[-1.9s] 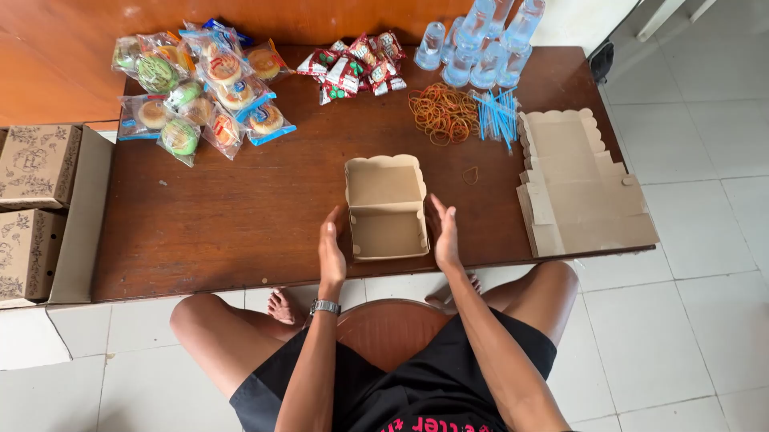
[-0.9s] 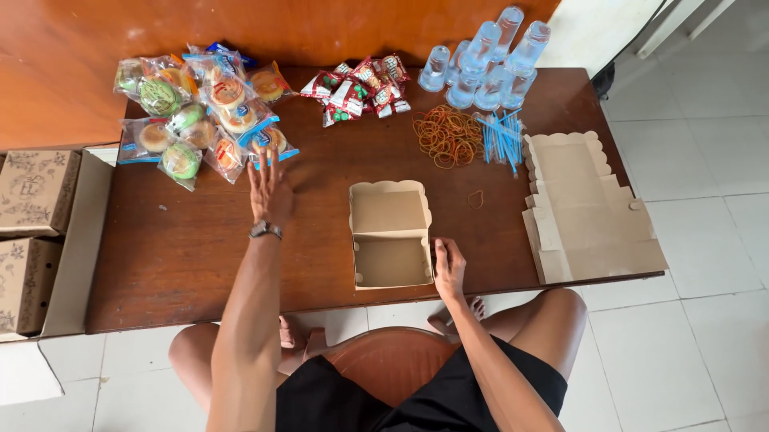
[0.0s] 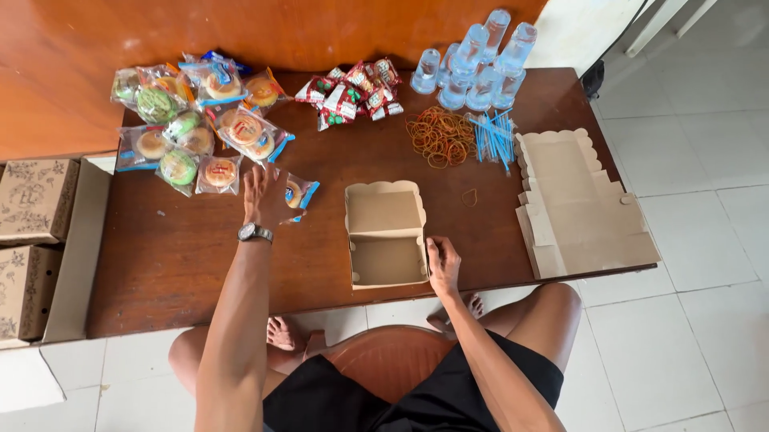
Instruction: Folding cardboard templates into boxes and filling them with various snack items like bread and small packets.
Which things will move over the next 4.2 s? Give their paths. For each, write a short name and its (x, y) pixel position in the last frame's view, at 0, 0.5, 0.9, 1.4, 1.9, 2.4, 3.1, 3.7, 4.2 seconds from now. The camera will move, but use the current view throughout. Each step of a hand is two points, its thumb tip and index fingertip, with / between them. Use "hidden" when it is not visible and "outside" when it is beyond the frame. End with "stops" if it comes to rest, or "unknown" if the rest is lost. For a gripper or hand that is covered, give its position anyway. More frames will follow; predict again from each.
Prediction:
round bread in clear and blue wrapper: (294, 194) (303, 230) (362, 244) (402, 255) (378, 266) (378, 261) (371, 259) stops
left hand: (301, 216)/(285, 177) (315, 236)/(295, 224) (380, 255)/(346, 232) (351, 255)/(346, 230) (355, 260)/(349, 236) stops
right hand: (431, 240)/(428, 244) (431, 240)/(427, 242) (388, 246)/(384, 246) (396, 242)/(398, 232) (384, 247)/(379, 247) (386, 246)/(401, 233) (369, 260)/(379, 238) (364, 255)/(386, 239) (364, 254)/(383, 239)

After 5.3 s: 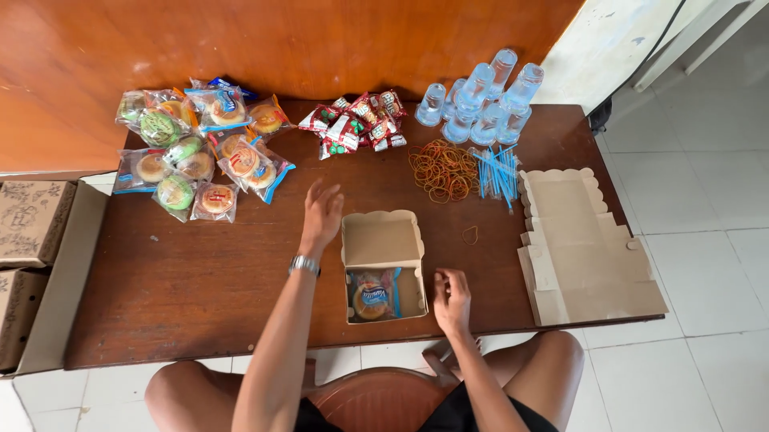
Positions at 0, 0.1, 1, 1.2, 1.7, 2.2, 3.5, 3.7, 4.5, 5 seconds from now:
red Pilus snack packet: (342, 131) (342, 131) (342, 148) (356, 231) (387, 293) (382, 289) (372, 293) (369, 291) (373, 287) (374, 294)
left hand: (342, 196)/(339, 185) (354, 188)/(350, 175) (347, 159)/(328, 157) (369, 240)/(323, 205) (395, 305)/(380, 295) (378, 294)/(374, 299) (357, 298)/(340, 272) (357, 297)/(341, 273) (355, 294)/(337, 269) (340, 284)/(332, 266)
right hand: (439, 276)/(438, 271) (437, 277)/(437, 272) (436, 279)/(436, 276) (449, 271)/(447, 266) (380, 286)/(383, 286) (391, 280)/(394, 275) (377, 293)/(389, 281) (374, 294)/(384, 277) (368, 291)/(394, 273) (450, 194)/(450, 188)

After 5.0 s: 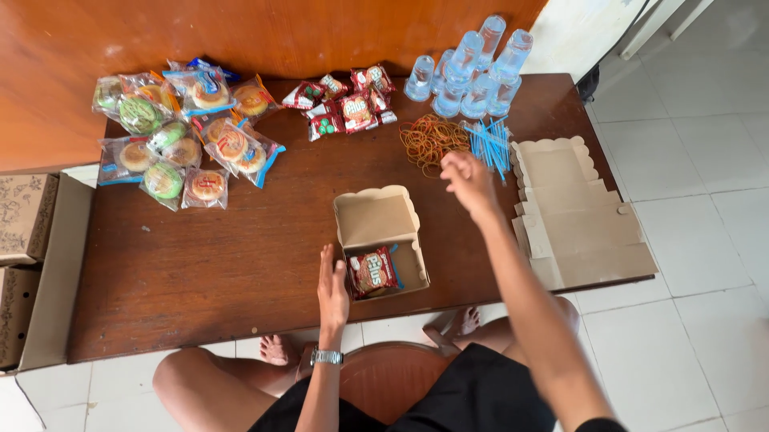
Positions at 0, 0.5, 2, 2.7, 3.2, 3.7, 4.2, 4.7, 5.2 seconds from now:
sealed clear plastic water cup: (464, 55) (466, 54) (439, 244) (399, 253) (403, 258) stops
left hand: (339, 260)/(329, 244) (355, 266)/(339, 245) (370, 267)/(336, 248) (380, 270)/(340, 249) (363, 259)/(339, 247) (362, 257)/(338, 245) (359, 264)/(340, 245) (361, 259)/(340, 245) (355, 259)/(338, 245)
right hand: (444, 165)/(443, 160) (469, 75)/(485, 48) (438, 231)/(452, 220) (393, 265)/(402, 250) (413, 278)/(407, 269) (399, 276)/(397, 252) (372, 285)/(368, 264) (373, 291)/(370, 272) (480, 161)/(483, 151)

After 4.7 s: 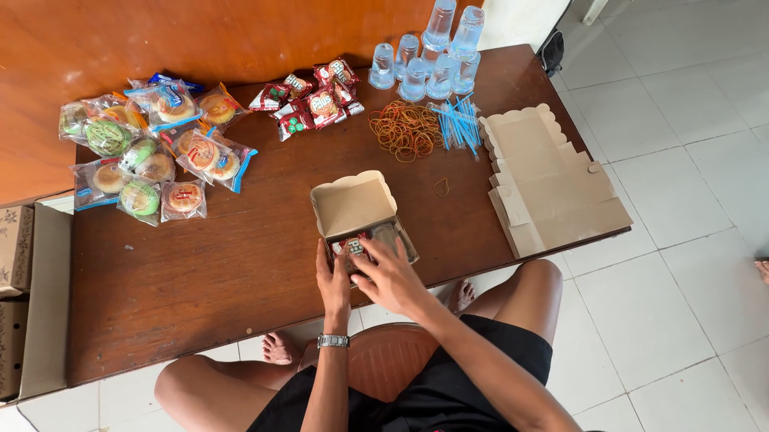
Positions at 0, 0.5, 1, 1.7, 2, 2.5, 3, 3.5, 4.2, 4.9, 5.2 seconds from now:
blue wrapped straw: hidden hidden hidden (467, 128) (420, 152) (363, 237) (354, 238) (363, 230) stops
left hand: (342, 248)/(321, 238) (335, 249)/(318, 239) (338, 253)/(322, 238) (337, 255)/(322, 238) (348, 253)/(324, 240) (350, 256)/(323, 241) (348, 257)/(322, 242) (338, 251)/(318, 240) (326, 236)/(318, 222) (323, 240)/(316, 222) (325, 243)/(320, 228)
right hand: (356, 277)/(353, 260) (449, 140)/(452, 131) (442, 134)/(451, 135) (469, 130)/(464, 125) (426, 178)/(422, 163) (382, 243)/(374, 239) (374, 236)/(368, 234) (406, 206)/(402, 201) (398, 211)/(400, 198) stops

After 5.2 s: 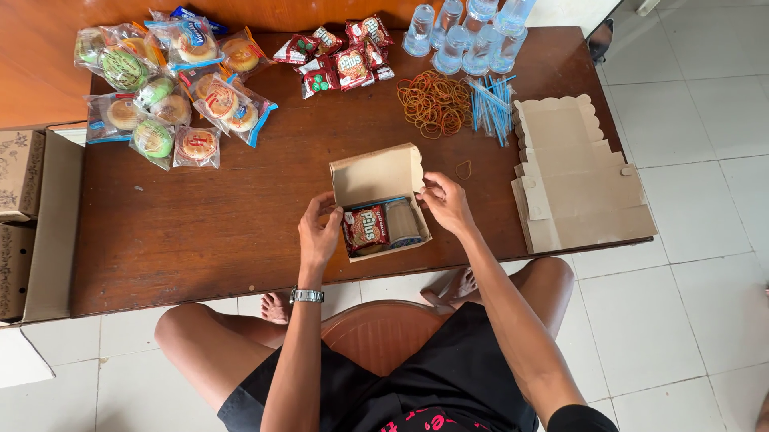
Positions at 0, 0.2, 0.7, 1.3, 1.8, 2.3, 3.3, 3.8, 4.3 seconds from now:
brown cardboard snack box with lid: (381, 206) (382, 210) (386, 226) (383, 227) (382, 226) (382, 223) (380, 215) stops
left hand: (339, 211)/(336, 194) (341, 213)/(338, 198) (334, 233)/(340, 208) (349, 233)/(341, 218) (354, 240)/(335, 227) (353, 233)/(332, 220) (352, 222)/(337, 211) (355, 229)/(337, 217) (353, 233)/(337, 220)
right hand: (422, 192)/(422, 178) (422, 195)/(420, 176) (426, 209)/(414, 189) (423, 220)/(418, 202) (421, 222)/(428, 217) (418, 223)/(422, 222) (416, 201)/(425, 202) (416, 207)/(422, 205) (416, 214)/(421, 209)

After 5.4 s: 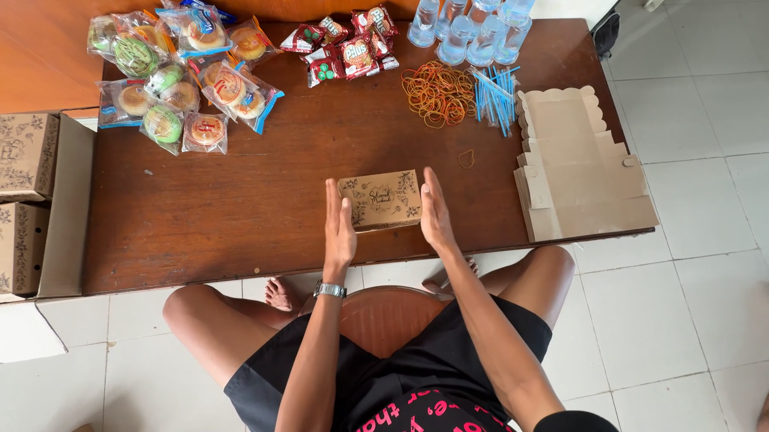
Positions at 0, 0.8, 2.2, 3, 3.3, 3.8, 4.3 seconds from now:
orange rubber band: (466, 157) (466, 157) (466, 157) (466, 157) (466, 157) (467, 154) (425, 188)
left hand: (343, 196)/(332, 177) (380, 210)/(337, 174) (388, 227)/(380, 180) (385, 228)/(337, 177) (383, 229)/(337, 178) (353, 186)/(317, 160) (418, 195)/(419, 175)
right hand: (427, 182)/(427, 167) (384, 211)/(413, 165) (390, 227)/(394, 178) (395, 246)/(418, 168) (472, 167)/(484, 157) (463, 156)/(467, 160) (428, 184)/(410, 180)

